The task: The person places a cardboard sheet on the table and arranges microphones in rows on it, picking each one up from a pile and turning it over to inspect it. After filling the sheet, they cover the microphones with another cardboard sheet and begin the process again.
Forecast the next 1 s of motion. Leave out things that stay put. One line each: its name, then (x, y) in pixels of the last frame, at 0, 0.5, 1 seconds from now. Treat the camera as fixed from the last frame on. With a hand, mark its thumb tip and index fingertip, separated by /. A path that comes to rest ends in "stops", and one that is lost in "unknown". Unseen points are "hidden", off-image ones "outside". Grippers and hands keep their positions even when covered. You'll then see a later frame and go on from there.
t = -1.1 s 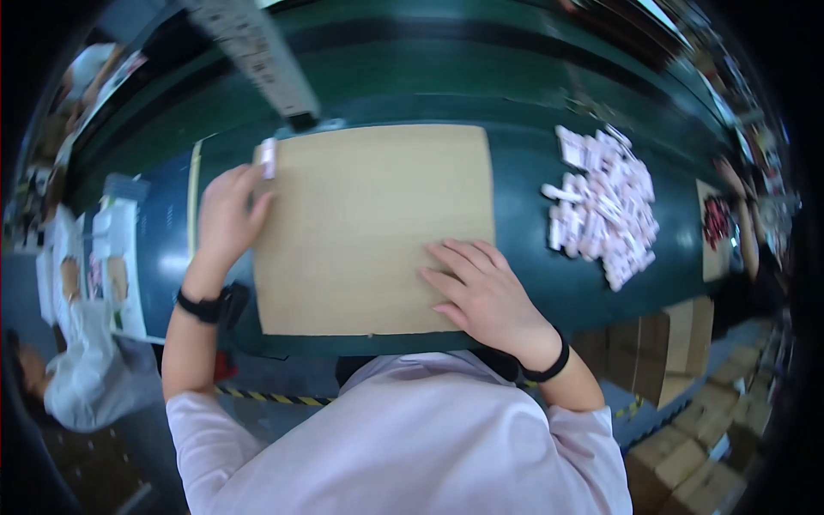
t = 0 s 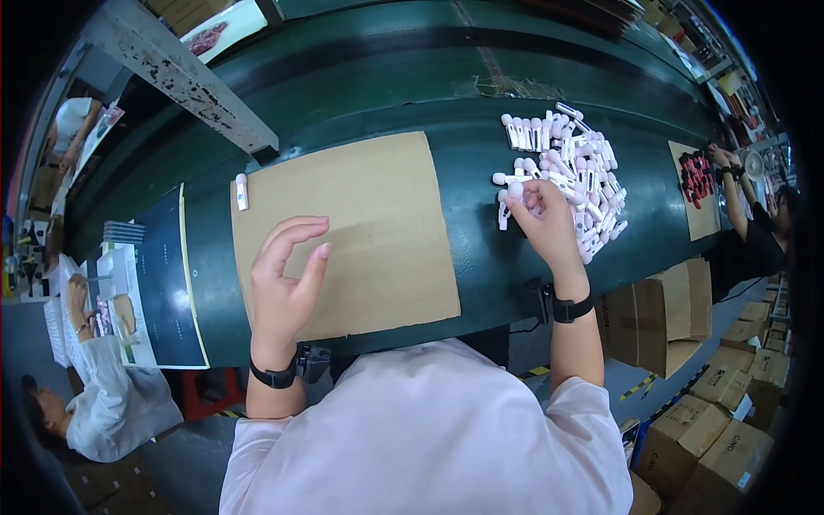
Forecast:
pair of small pale pink microphones: (518, 196) (459, 237) (407, 265)
left hand: (320, 247)/(320, 228) (401, 261)/(400, 246) (399, 278)/(391, 264)
right hand: (509, 203)/(522, 197) (461, 257)/(463, 221) (425, 286)/(427, 257)

